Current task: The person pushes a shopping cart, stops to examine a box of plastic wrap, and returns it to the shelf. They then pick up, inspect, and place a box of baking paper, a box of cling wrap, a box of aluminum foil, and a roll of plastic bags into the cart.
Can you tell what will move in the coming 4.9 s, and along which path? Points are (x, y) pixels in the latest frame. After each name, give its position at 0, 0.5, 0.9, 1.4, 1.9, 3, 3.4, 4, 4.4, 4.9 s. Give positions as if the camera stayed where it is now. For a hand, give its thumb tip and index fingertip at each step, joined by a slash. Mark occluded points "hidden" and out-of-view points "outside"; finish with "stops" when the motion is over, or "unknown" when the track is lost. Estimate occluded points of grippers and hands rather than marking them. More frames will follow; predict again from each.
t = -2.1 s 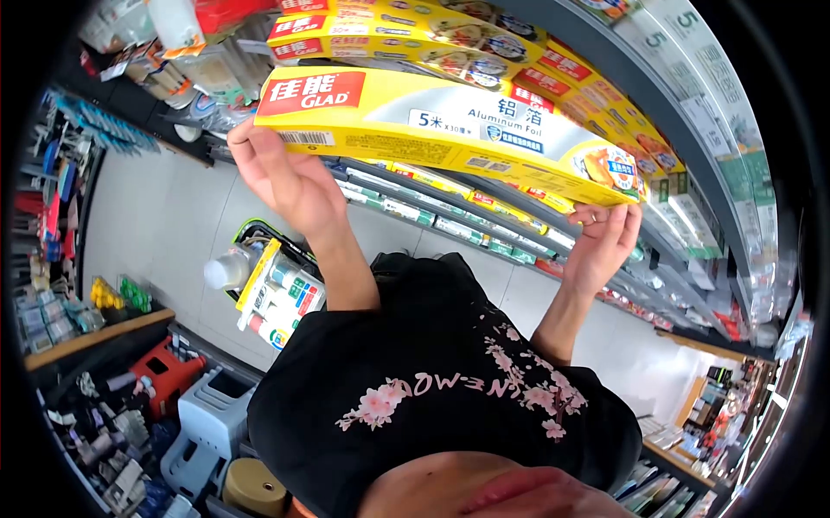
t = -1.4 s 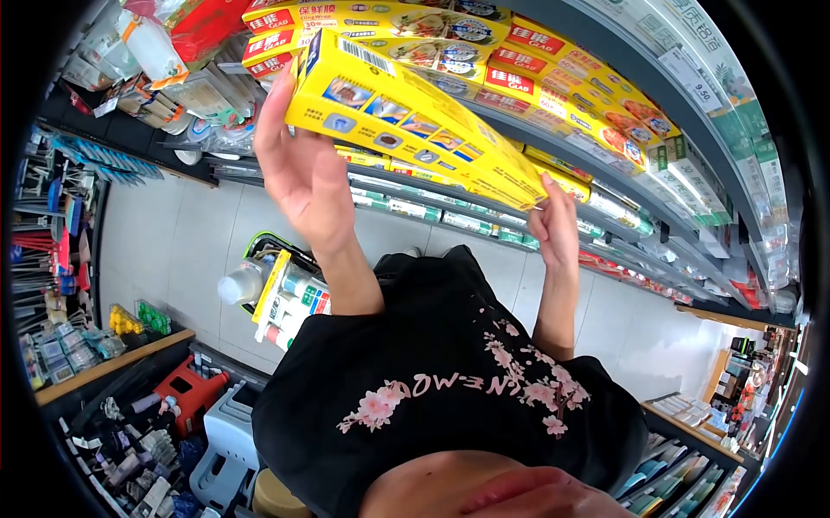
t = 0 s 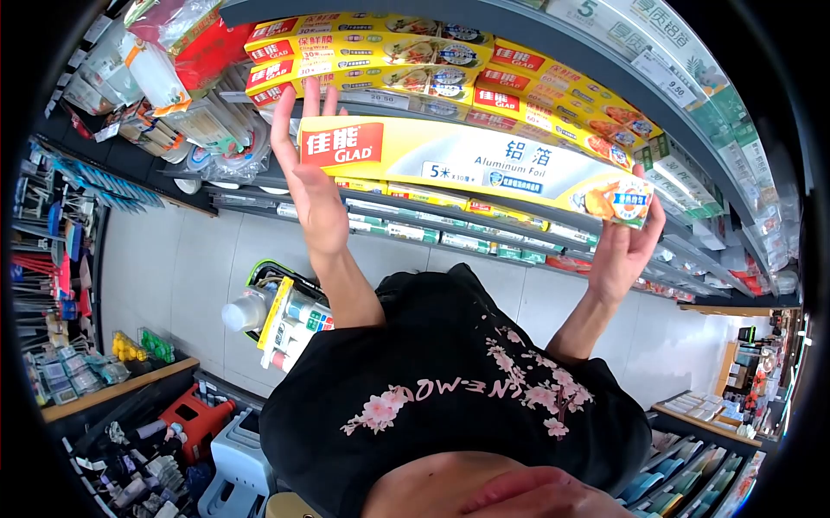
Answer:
yellow Glad aluminum foil box: (480, 161) (470, 162) (459, 142) (400, 39) outside stops
white and green aluminum foil box: (677, 34) (677, 34) (677, 34) (677, 34) (677, 34) (743, 82) (749, 102) (723, 201) (706, 217) (712, 226)
left hand: (295, 171)/(286, 93) (345, 199)/(296, 113) (333, 182)/(286, 117) (216, 90)/(189, 78) outside outside (632, 6)/outside (657, 182)/(637, 150) (661, 210)/(656, 157) (681, 222)/(674, 192)
right hand: (612, 220)/(649, 188) (604, 204)/(669, 161) (595, 183)/(634, 147) (567, 103)/(627, 75) outside (737, 121)/(751, 123) (739, 131)/(750, 124) (736, 246)/(737, 232) (721, 258)/(723, 250) (721, 262)/(722, 256)

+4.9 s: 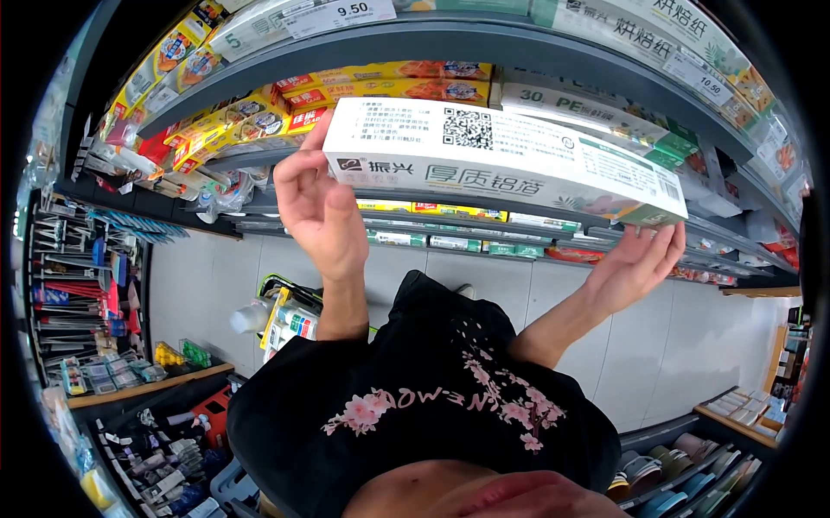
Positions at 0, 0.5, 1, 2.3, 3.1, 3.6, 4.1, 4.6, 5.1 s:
white and green aluminum foil box: (508, 158) (515, 175) (526, 186) (400, 101) outside outside outside stops
left hand: (349, 184)/(317, 152) (338, 178)/(321, 137) (300, 167)/(295, 124) (284, 76)/(198, 46) (209, 61)/(164, 63) (226, 41)/(180, 35) (216, 47)/(175, 39) (199, 57)/(170, 54) (196, 50)/(181, 54)
right hand: (667, 229)/(677, 218) (669, 241)/(676, 225) (658, 281)/(678, 257) (591, 193)/(589, 168) outside outside outside outside outside

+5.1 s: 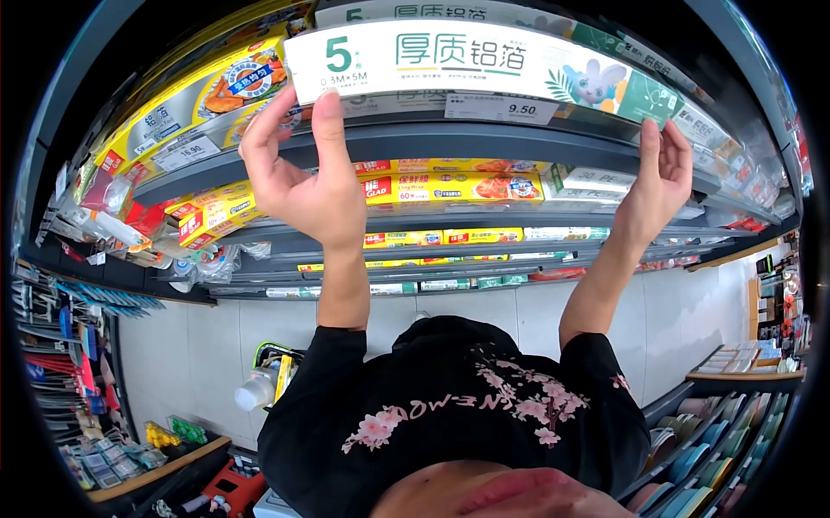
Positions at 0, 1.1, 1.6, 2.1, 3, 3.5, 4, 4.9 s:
white and green aluminum foil box: (490, 62) (473, 51) (511, 77) (511, 77) (511, 77) (511, 77) (511, 77) hidden
white and green roll of plastic bags: hidden hidden (547, 229) (547, 229) (531, 223) (550, 254) (582, 254) (597, 256)
left hand: (338, 97)/(298, 94) (357, 100)/(348, 79) (365, 174)/(362, 159) (530, 250)/(526, 245) (551, 233)/(537, 230) (595, 288)/(575, 276) (639, 318)/(627, 299) (664, 329)/(664, 316)
right hand: (649, 123)/(663, 119) (609, 117)/(613, 103) (589, 175)/(592, 159) (609, 248)/(608, 242) (604, 239)/(612, 231) (658, 265)/(659, 258) (693, 273)/(692, 262) (703, 268)/(702, 257)

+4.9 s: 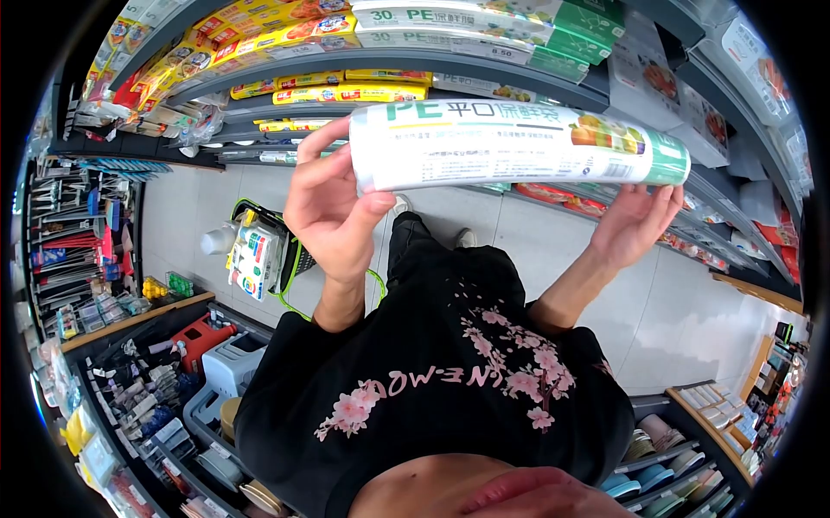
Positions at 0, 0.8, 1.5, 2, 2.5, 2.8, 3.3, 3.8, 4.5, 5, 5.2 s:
white and green roll of plastic bags: (521, 142) (511, 143) (513, 142) (512, 143) (498, 143) (493, 152) (479, 144) (493, 150) (485, 149) (499, 154) (503, 153)
left hand: (392, 201)/(342, 152) (377, 213)/(324, 163) (345, 191)/(322, 157) (342, 203)/(319, 161) (361, 231)/(322, 155) (394, 235)/(339, 168) (383, 202)/(318, 163) (336, 183)/(319, 168) (335, 192)/(309, 179) (350, 170)/(330, 165) (357, 162)/(339, 161)
right hand: (670, 192)/(676, 176) (661, 187)/(667, 171) (678, 210)/(678, 180) (668, 199)/(675, 177) (644, 174)/(642, 157) (632, 169)/(628, 153) (635, 173)/(619, 160) (659, 206)/(647, 178) (660, 204)/(639, 163) (665, 209)/(650, 169) (664, 208)/(651, 171)

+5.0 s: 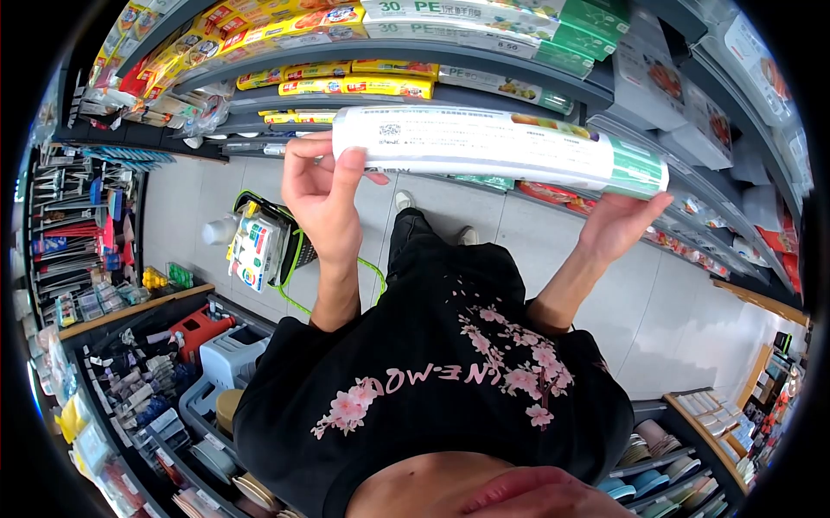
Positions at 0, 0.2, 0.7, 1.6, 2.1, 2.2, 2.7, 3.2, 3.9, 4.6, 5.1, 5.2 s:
white and green roll of plastic bags: (503, 145) (508, 144) (506, 139) (487, 129) (496, 120) (499, 115) (502, 103) stops
left hand: (354, 151)/(334, 146) (360, 144)/(343, 143) (363, 134)/(349, 136) (379, 120)/(379, 113) (424, 109)/(414, 114) (432, 104)/(421, 106) (442, 95)/(429, 83) (444, 102)/(434, 82) (442, 135)/(430, 112) (385, 284)/(384, 280) (383, 296)/(385, 279) (384, 275)/(383, 255)
right hand: (668, 203)/(654, 164) (668, 203)/(654, 166) (663, 191)/(646, 168) (603, 155)/(592, 155) (568, 150)/(574, 140) (565, 148)/(574, 139) (556, 141)/(568, 130) (548, 133)/(567, 124) (530, 144)/(555, 132) (443, 228)/(448, 208) (394, 298)/(387, 280) (395, 275)/(387, 254)

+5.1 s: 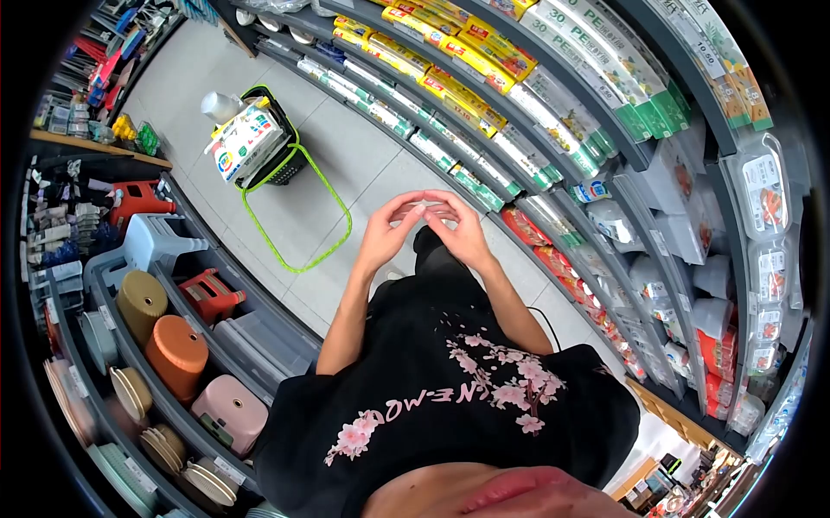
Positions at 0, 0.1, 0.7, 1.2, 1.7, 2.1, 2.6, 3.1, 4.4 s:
white and green roll of plastic bags: (555, 128) (555, 128) (555, 128) (556, 128) (559, 125) (495, 88) (376, 79) (270, 130) (224, 113)
left hand: (418, 209)/(422, 197) (431, 190)/(435, 175) (536, 108)/(528, 100) (528, 100)/(518, 82) (542, 87)/(528, 77) (508, 60)/(505, 33) (261, 132)/(263, 131) (215, 199)/(215, 204) (197, 118)/(192, 127)
right hand: (428, 215)/(427, 197) (440, 195)/(440, 175) (558, 149)/(567, 143) (578, 160)/(600, 167) (584, 159)/(600, 170) (543, 122)/(537, 119) (495, 40)/(485, 33) (319, 66)/(323, 50) (242, 91)/(253, 86)

